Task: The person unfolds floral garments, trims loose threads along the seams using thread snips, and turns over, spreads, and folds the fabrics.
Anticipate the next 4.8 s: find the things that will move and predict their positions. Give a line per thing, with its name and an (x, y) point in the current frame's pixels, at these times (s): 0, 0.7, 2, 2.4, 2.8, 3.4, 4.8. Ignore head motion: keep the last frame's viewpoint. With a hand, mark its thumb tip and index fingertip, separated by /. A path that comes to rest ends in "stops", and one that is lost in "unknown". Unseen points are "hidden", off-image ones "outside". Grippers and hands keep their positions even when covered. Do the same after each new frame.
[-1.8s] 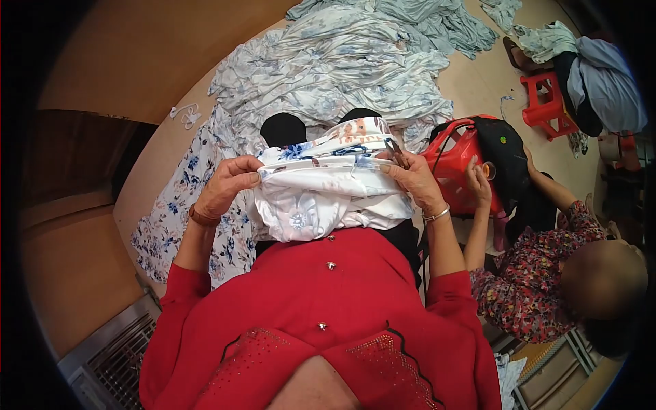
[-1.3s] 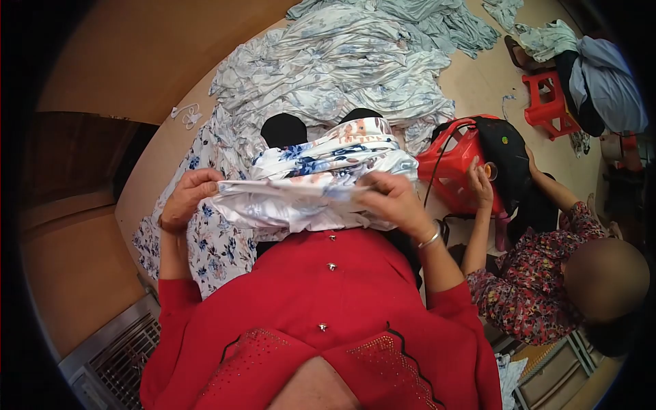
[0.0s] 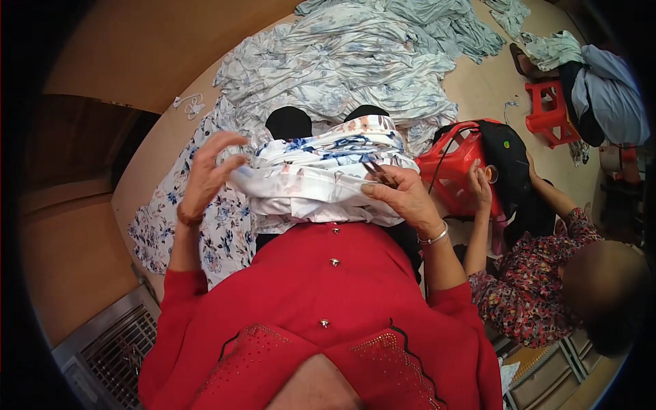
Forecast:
white floral garment: (328, 176) (327, 174) (331, 191) (339, 176) (327, 178) (329, 186) (331, 179)
metal thread snips: (379, 174) (408, 169) (409, 162) (427, 160) (432, 157) (435, 159) (387, 152)
left hand: (242, 161)/(244, 145) (240, 159)/(243, 165) (376, 157)/(373, 158) (281, 171)/(287, 179) (251, 157)/(256, 166) (343, 153)/(344, 152) (324, 139)/(336, 168)
right hand: (368, 185)/(367, 185) (398, 186)/(397, 181) (403, 166)/(402, 152) (420, 159)/(424, 149) (416, 158)/(415, 160) (416, 163)/(416, 163) (365, 166)/(368, 160)

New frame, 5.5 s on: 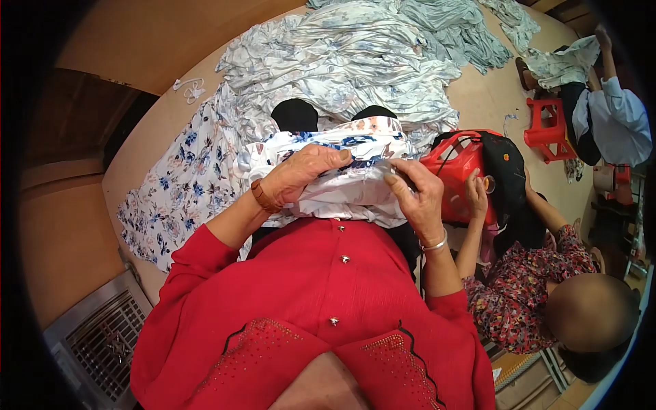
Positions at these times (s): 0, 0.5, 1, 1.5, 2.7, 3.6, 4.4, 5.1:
white floral garment: (343, 178) (344, 179) (342, 183) (341, 183) (342, 184) (378, 163) (359, 175) (339, 176)
metal thread snips: (398, 173) (384, 179) (381, 181) (387, 179) (380, 182) (372, 196) (371, 206) (410, 195)
left hand: (348, 151)/(355, 169) (352, 161)/(355, 174) (352, 161)/(355, 175) (347, 161)/(356, 167) (351, 158)/(357, 169) (352, 162)/(357, 179) (183, 206)/(185, 216) (264, 152)/(269, 141)
right hand: (388, 177)/(392, 164) (380, 185)/(386, 171) (377, 187)/(383, 171) (383, 183)/(387, 171) (376, 186)/(381, 173) (368, 199)/(371, 178) (367, 207)/(367, 188) (401, 208)/(401, 195)

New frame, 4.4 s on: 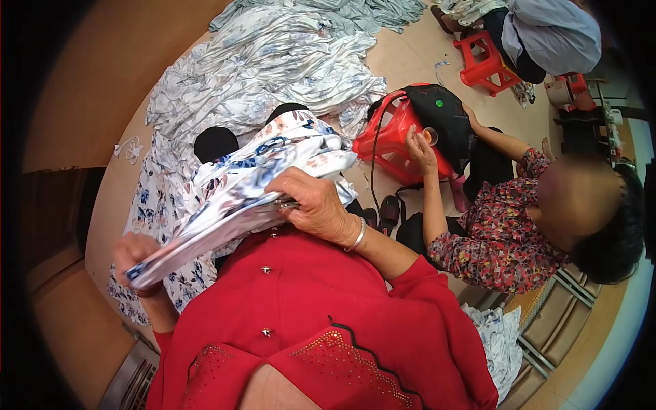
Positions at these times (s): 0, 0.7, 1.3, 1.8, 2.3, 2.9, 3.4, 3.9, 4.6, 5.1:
white floral garment: (261, 179) (250, 187) (232, 193) (249, 190) (240, 168) (232, 170) (234, 174) (249, 199) (231, 216) (245, 200)
metal thread snips: (287, 204) (322, 178) (333, 172) (334, 161) (331, 158) (318, 166) (320, 196) (288, 239) (318, 260) (373, 204)
left hand: (126, 263)/(136, 272) (177, 192)/(181, 180) (158, 242)/(162, 224) (208, 216)/(206, 199) (270, 189)/(279, 182) (273, 203)/(278, 197) (262, 209)/(274, 207) (247, 153)/(261, 153) (296, 180)/(295, 193) (257, 178)/(259, 175)
right hand: (286, 206)/(274, 188) (318, 195)/(314, 182) (323, 196)/(317, 173) (324, 184)/(316, 156) (317, 177)/(311, 160) (304, 183)/(301, 175) (316, 198)/(299, 194) (295, 240)/(279, 237) (282, 256)/(293, 249) (332, 198)/(333, 202)

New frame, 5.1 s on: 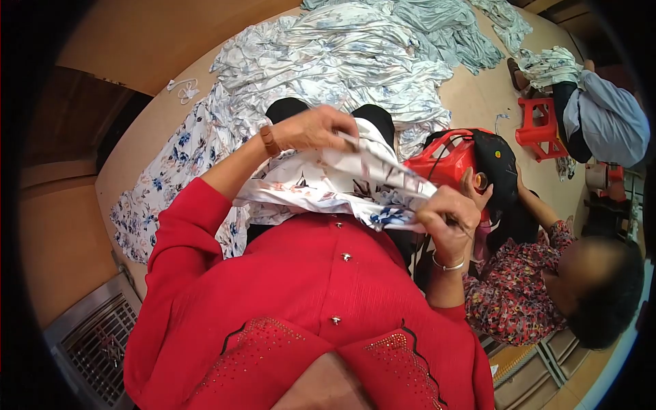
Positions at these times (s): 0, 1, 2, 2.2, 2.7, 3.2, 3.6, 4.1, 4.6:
white floral garment: (333, 179) (323, 174) (329, 173) (321, 172) (303, 178) (313, 177) (304, 172) (298, 172) (321, 175)
metal thread snips: (456, 223) (384, 198) (446, 198) (447, 202) (340, 178) (436, 137) (403, 192) (414, 147) (423, 104)
left hand: (346, 163)/(347, 161) (295, 148)/(289, 144) (303, 151)/(309, 138) (284, 145)/(287, 134) (279, 138)/(278, 132) (301, 150)/(301, 143) (245, 132)/(241, 126) (265, 92)/(262, 81) (326, 142)/(321, 126)
right hand: (423, 207)/(423, 211) (368, 201)/(372, 195) (414, 194)/(414, 188) (414, 201)/(418, 197) (330, 180)/(334, 152) (411, 144)/(408, 142) (399, 185)/(396, 178) (384, 143)/(388, 134) (397, 113)/(391, 105)

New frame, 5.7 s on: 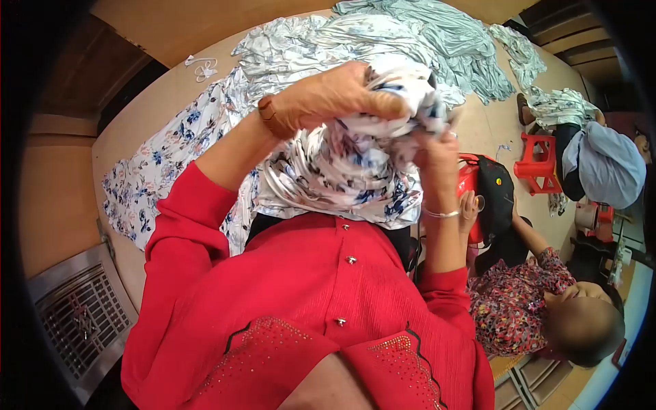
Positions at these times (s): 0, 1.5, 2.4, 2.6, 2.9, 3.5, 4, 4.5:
white floral garment: (354, 154) (321, 133) (306, 175) (318, 171) (315, 177) (307, 186) (337, 185) (321, 151)
metal thread snips: (451, 123) hidden (378, 222) (351, 235) (368, 178) (346, 187) (446, 175) hidden
left hand: (405, 117)/(405, 105) (175, 11)/(197, 1) (224, 166)/(245, 158) (271, 169)/(287, 173) (270, 191)/(283, 194) (232, 162)/(225, 141) (326, 131)/(332, 132) (237, 83)/(261, 83)
right hand: (414, 131)/(414, 124) (431, 194)/(435, 181) (359, 239)/(376, 230) (337, 243)/(348, 235) (347, 189)/(342, 191) (341, 195)/(344, 191) (430, 185)/(425, 184) (464, 141)/(463, 139)

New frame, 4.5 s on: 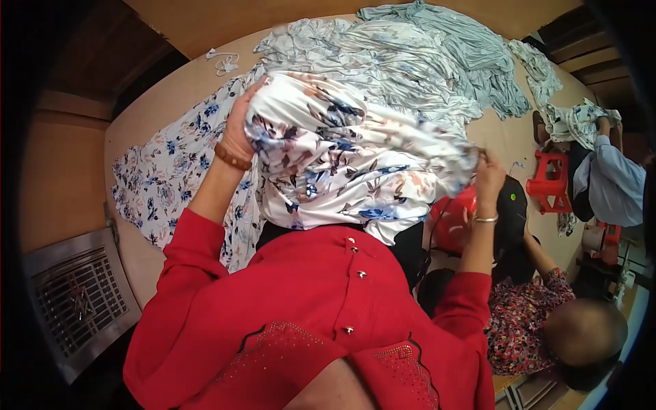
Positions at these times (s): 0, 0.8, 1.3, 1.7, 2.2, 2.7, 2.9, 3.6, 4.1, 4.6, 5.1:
white floral garment: (343, 154) (370, 127) (345, 151) (348, 144) (363, 151) (365, 135) (390, 118) (413, 76) (430, 115) (427, 131) (424, 141)
metal thread snips: hidden hidden hidden hidden hidden hidden (488, 102) hidden hidden (508, 177) (504, 179)
left hand: (265, 77)/(289, 79) (172, 89)/(184, 78) (223, 104)/(241, 103) (230, 98)/(251, 96) (275, 116)/(284, 112) (330, 170)/(320, 133) (322, 106)/(322, 107) (312, 53)/(312, 43) (403, 21)/(408, 16) (404, 58)/(405, 53) (392, 75)/(393, 72)
right hand: (483, 155)/(482, 153) (555, 144)/(554, 139) (443, 132)/(453, 122) (426, 106)/(425, 109) (425, 149)/(424, 140) (423, 143)/(427, 132) (474, 104)/(467, 99) (529, 69)/(511, 51) (544, 155)/(533, 134) (496, 166)/(489, 158) (493, 171)/(486, 162)

